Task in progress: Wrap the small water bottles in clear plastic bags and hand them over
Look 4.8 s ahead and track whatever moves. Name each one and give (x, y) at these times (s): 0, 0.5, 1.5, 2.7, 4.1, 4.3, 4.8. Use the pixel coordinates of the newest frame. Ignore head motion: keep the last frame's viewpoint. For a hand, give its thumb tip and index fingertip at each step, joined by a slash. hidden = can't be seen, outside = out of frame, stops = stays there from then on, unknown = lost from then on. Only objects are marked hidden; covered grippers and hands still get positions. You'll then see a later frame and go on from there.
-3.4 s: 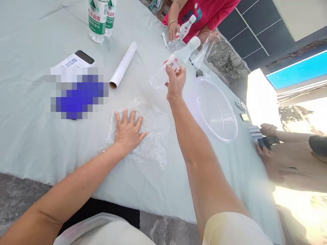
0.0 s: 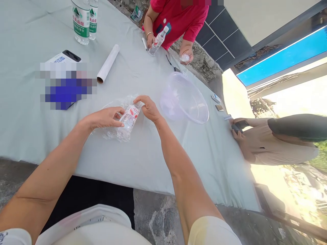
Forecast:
small water bottle with red label: (130, 120) (126, 117) (129, 115) (130, 118) (153, 123) (142, 120) (152, 89)
clear plastic wrap sheet: (123, 120) (120, 116) (125, 114) (128, 117) (153, 123) (141, 120) (152, 88)
left hand: (124, 126)/(126, 117) (105, 121)/(114, 108) (123, 124)/(120, 113) (117, 112)/(123, 115) (137, 104)/(137, 112) (116, 96)/(122, 105) (120, 99)/(132, 103)
right hand: (144, 110)/(134, 105) (143, 112)/(133, 106) (141, 121)/(143, 100) (138, 109)/(138, 109) (173, 116)/(167, 114) (158, 123)/(150, 124) (160, 68)/(163, 77)

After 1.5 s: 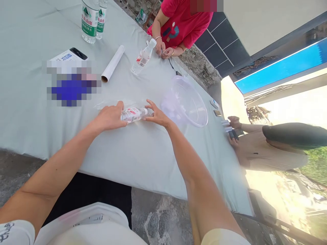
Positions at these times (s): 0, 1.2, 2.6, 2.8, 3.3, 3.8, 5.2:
small water bottle with red label: (132, 114) (128, 115) (139, 119) (124, 118) (141, 96) (153, 76) (169, 46)
clear plastic wrap sheet: (128, 114) (125, 114) (137, 119) (121, 118) (140, 97) (153, 76) (169, 46)
left hand: (126, 123)/(123, 112) (121, 111)/(127, 114) (141, 104)/(141, 112) (121, 95)/(126, 104) (125, 99)/(135, 103) (135, 105)/(137, 106) (126, 100)/(135, 103)
right hand: (143, 121)/(146, 101) (141, 109)/(141, 109) (175, 118)/(169, 115) (162, 123)/(153, 124) (165, 71)/(167, 80) (161, 45)/(164, 53) (184, 81)/(181, 83)

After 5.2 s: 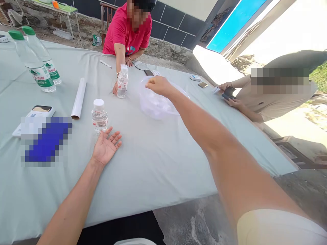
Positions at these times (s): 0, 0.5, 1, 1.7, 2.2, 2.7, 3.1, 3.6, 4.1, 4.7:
clear plastic wrap sheet: hidden hidden (166, 102) (136, 144) (142, 142) (137, 141) (127, 157) (136, 162) (143, 161) (162, 156)
left hand: (102, 130)/(112, 129) (108, 131)/(116, 131) (111, 132)/(116, 131) (126, 140)/(122, 141) (133, 143)/(132, 146) (108, 135)/(108, 137) (92, 174)/(86, 170) (128, 156)/(125, 165) (141, 158)/(137, 153) (151, 154)/(149, 158)

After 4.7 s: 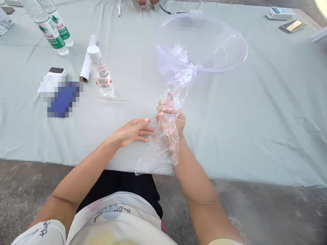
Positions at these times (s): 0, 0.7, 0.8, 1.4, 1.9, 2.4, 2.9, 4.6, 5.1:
small water bottle with red label: (102, 73) (102, 73) (102, 73) (102, 73) (102, 73) (102, 73) (102, 73) hidden (147, 130)
clear plastic wrap sheet: (166, 122) (132, 117) (132, 116) (129, 116) (132, 114) (137, 130) (139, 140) (124, 132) (124, 132)
left hand: (153, 119)/(154, 125) (102, 107)/(102, 109) (99, 106)/(99, 107) (104, 105)/(102, 102) (131, 120)/(132, 114) (129, 148)/(138, 128) (128, 164)/(141, 139) (125, 159)/(133, 131) (125, 156)/(133, 130)
right hand: (166, 107)/(163, 102) (161, 104)/(164, 101) (165, 103)/(169, 100) (171, 96)/(170, 103) (158, 116)/(162, 103) (192, 100)/(184, 101) (160, 108)/(158, 105) unknown

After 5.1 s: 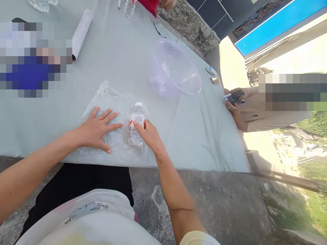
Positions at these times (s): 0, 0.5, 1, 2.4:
clear plastic wrap sheet: (115, 125) (115, 125) (114, 126) (104, 118)
left hand: (110, 150)/(122, 125) (111, 147)/(120, 122) (106, 123)/(111, 109) (97, 116)/(102, 117)
right hand: (134, 121)/(139, 127) (151, 133)/(149, 135) (149, 137)/(146, 141) (90, 153)/(90, 147)

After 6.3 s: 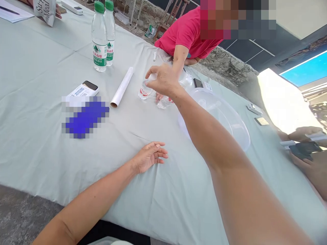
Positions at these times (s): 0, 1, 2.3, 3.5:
clear plastic wrap sheet: hidden hidden (173, 162) (165, 165)
left hand: (162, 145)/(164, 145) (162, 147)/(164, 146) (174, 155)/(168, 155) (170, 157)/(162, 156)

